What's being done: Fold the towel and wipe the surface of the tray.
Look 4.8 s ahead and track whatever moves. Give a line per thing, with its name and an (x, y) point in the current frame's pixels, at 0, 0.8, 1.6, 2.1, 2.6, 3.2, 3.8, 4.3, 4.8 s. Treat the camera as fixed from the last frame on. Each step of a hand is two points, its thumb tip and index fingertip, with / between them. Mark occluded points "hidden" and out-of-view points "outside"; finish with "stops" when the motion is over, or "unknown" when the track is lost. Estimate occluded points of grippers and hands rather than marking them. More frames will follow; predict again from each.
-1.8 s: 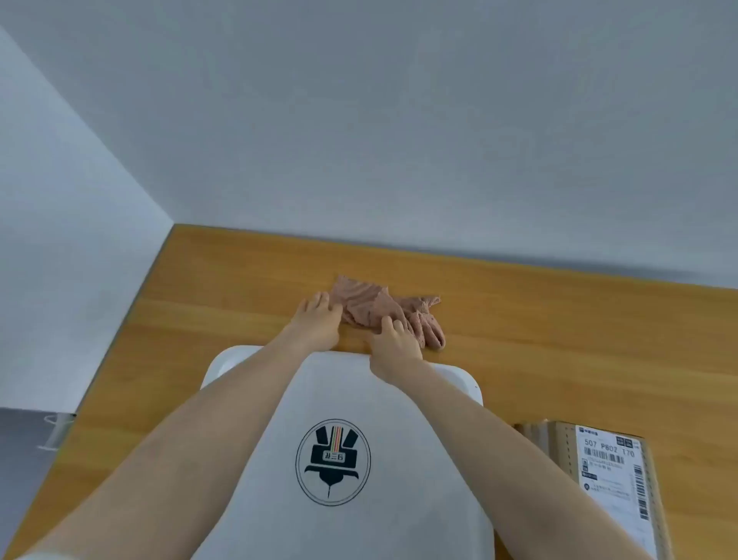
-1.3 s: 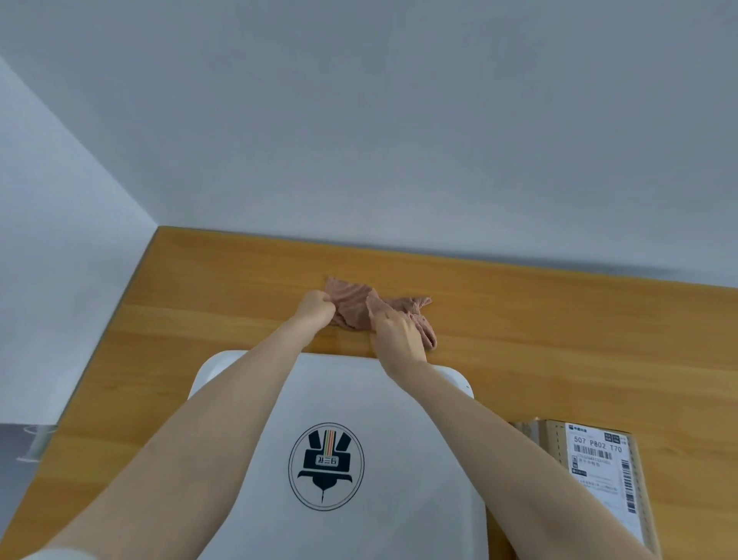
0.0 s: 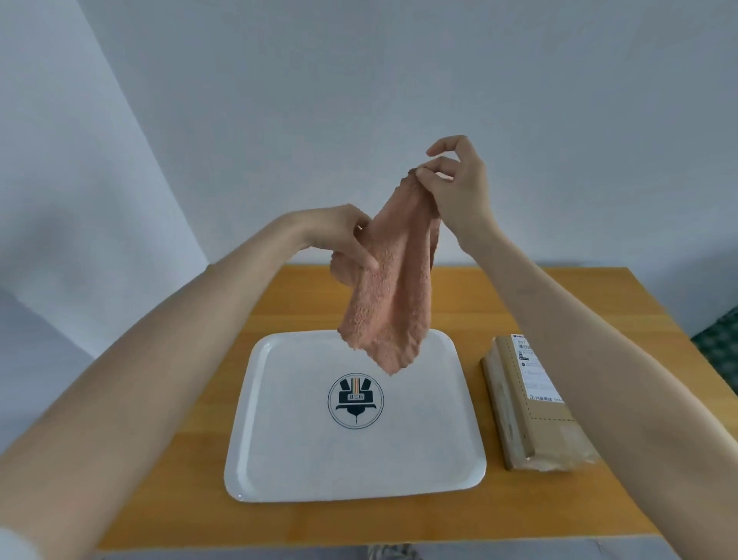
pinkish-brown towel: (393, 275) (424, 238) (341, 323) (335, 295) (324, 304) (320, 316) (345, 303) (329, 290) (334, 294)
left hand: (380, 266)/(377, 253) (396, 296)/(395, 305) (350, 246)/(353, 252) (311, 220)/(312, 225) (307, 227)/(309, 230) (257, 244)/(260, 253) (276, 223)/(277, 217) (263, 243)/(270, 231) (261, 234)/(273, 216)
right hand: (423, 171)/(430, 156) (457, 107)/(470, 88) (383, 358)/(377, 360) (401, 305)/(369, 329) (347, 331)/(362, 313) (396, 306)/(399, 269) (402, 281)/(398, 281) (411, 260)/(407, 249) (420, 258)/(417, 247)

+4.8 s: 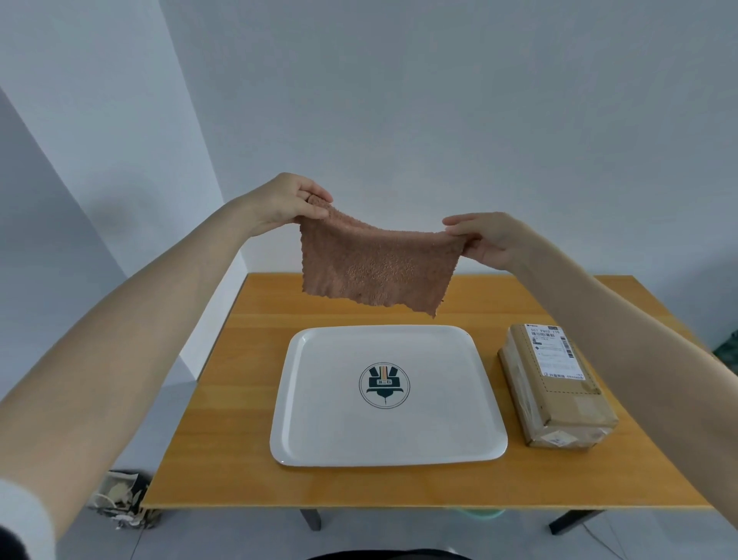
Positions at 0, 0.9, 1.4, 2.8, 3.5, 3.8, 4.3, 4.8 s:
pinkish-brown towel: (377, 266) (388, 252) (388, 291) (381, 291) (385, 283) (393, 291) (393, 285) (402, 326)
left hand: (324, 215)/(332, 204) (333, 207)/(330, 218) (386, 240)/(386, 247) (374, 241)/(385, 259) (370, 294)/(376, 269) (367, 284)/(367, 264) (370, 284)/(367, 270) (387, 303)/(384, 302)
right hand: (446, 234)/(443, 225) (455, 226)/(454, 231) (404, 242)/(399, 249) (429, 251)/(415, 278) (405, 292)/(418, 245) (418, 300)/(410, 257) (421, 283)/(409, 271) (417, 316)/(413, 316)

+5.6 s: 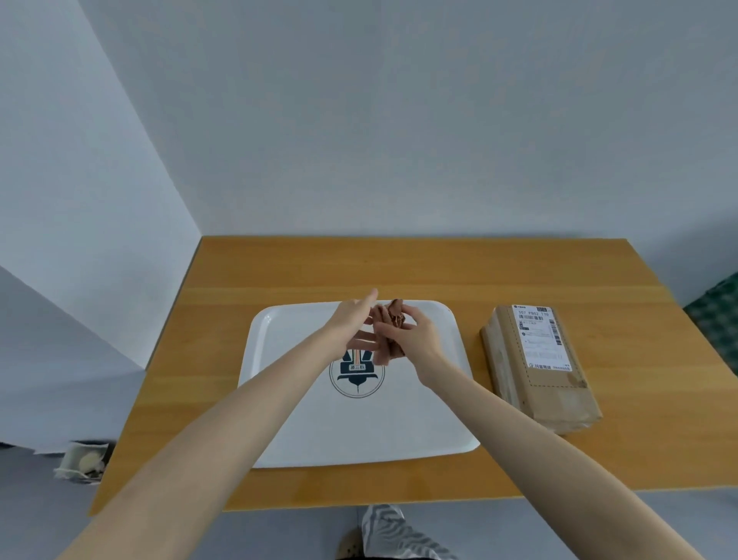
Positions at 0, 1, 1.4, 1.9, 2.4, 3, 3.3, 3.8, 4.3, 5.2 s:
pinkish-brown towel: (391, 329) (403, 278) (357, 310) (352, 309) (377, 315) (417, 326) (421, 341) (412, 326) (404, 337) (381, 336)
left hand: (376, 291)/(383, 318) (344, 290)/(350, 283) (301, 324)/(325, 299) (312, 326)/(329, 297) (312, 324)/(335, 298) (320, 324)/(343, 298) stops
right hand: (375, 326)/(387, 309) (412, 287)/(392, 280) (377, 308)/(348, 310) (364, 324)/(340, 319) (399, 336)/(370, 322) (435, 343)/(406, 321) (434, 368)/(410, 340) (430, 356)/(408, 327) (417, 341)/(397, 331) (397, 335)/(376, 333)

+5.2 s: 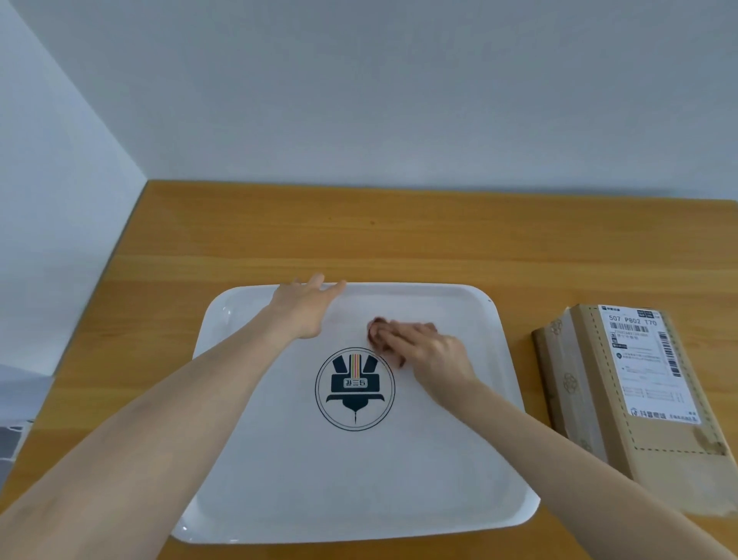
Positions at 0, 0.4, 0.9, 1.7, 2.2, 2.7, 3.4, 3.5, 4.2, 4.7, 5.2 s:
pinkish-brown towel: (393, 339) (377, 338) (339, 305) (301, 357) (267, 336) (257, 303) (253, 313) (256, 311) (233, 393) (241, 443) (231, 475)
left hand: (310, 313)/(342, 277) (289, 303)/(327, 273) (285, 301)/(325, 272) (226, 311)/(243, 276) (229, 320)/(238, 276) (225, 324)/(219, 298) (207, 340)/(204, 305) (204, 348)/(200, 311) (187, 384)/(186, 347) (184, 389)/(184, 349) (202, 389)/(189, 347)
right hand: (418, 342)/(387, 333) (393, 347)/(367, 336) (357, 307)/(323, 287) (324, 358)/(294, 355) (277, 344)/(259, 332) (260, 334)/(249, 310) (255, 323)/(243, 314) (260, 329)/(244, 313) (246, 381)/(230, 386) (264, 454)/(233, 450) (242, 510)/(212, 502)

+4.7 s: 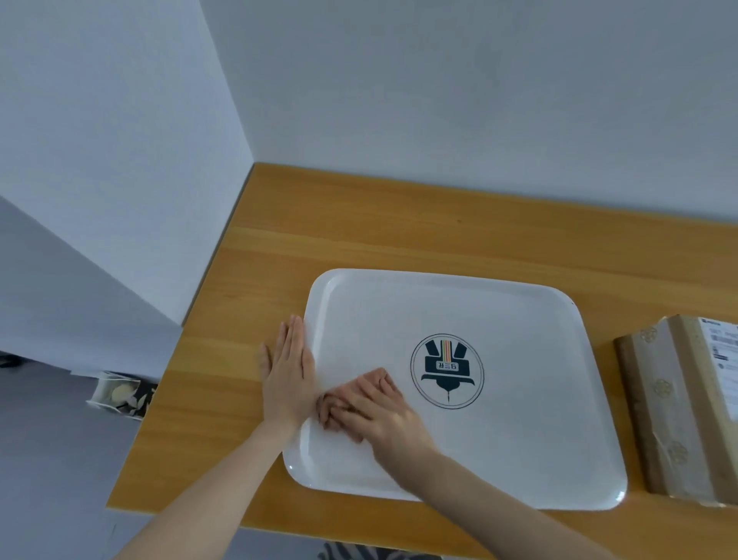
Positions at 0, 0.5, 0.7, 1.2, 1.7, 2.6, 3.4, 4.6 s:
pinkish-brown towel: (349, 404) (339, 431) (370, 454) (337, 442) (427, 459) (558, 461) (556, 471) (540, 412)
left hand: (305, 349)/(295, 315) (315, 352)/(303, 313) (322, 363)/(306, 314) (322, 386)/(310, 314) (320, 387)/(310, 315) (318, 387)/(310, 318) (315, 388)/(308, 318) (320, 380)/(301, 309)
right hand: (371, 416)/(341, 410) (350, 463)/(322, 453) (394, 482)/(352, 466) (363, 460)/(321, 446) (453, 470)/(408, 458) (584, 505)/(543, 456) (570, 487)/(539, 468) (543, 435)/(526, 396)

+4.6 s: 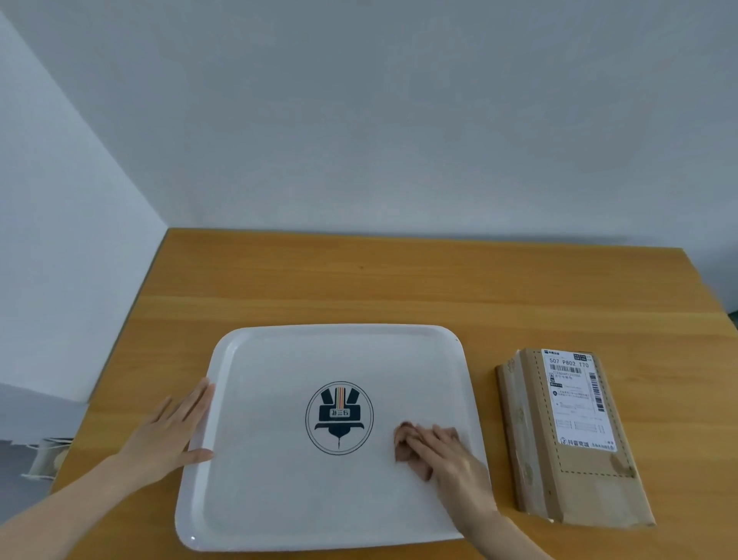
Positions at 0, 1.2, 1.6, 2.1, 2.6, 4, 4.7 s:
pinkish-brown towel: (421, 448) (411, 485) (402, 333) (364, 374) (367, 475) (337, 379) (286, 429)
left hand: (218, 443)/(196, 378) (219, 441)/(191, 377) (223, 439)/(202, 375) (220, 440)/(203, 376) (222, 437)/(208, 372) stops
right hand: (426, 469)/(405, 436) (410, 491)/(389, 496) (411, 338)/(391, 331) (369, 379)/(352, 378) (376, 477)/(351, 471) (351, 386)/(327, 377) (316, 451)/(290, 451)

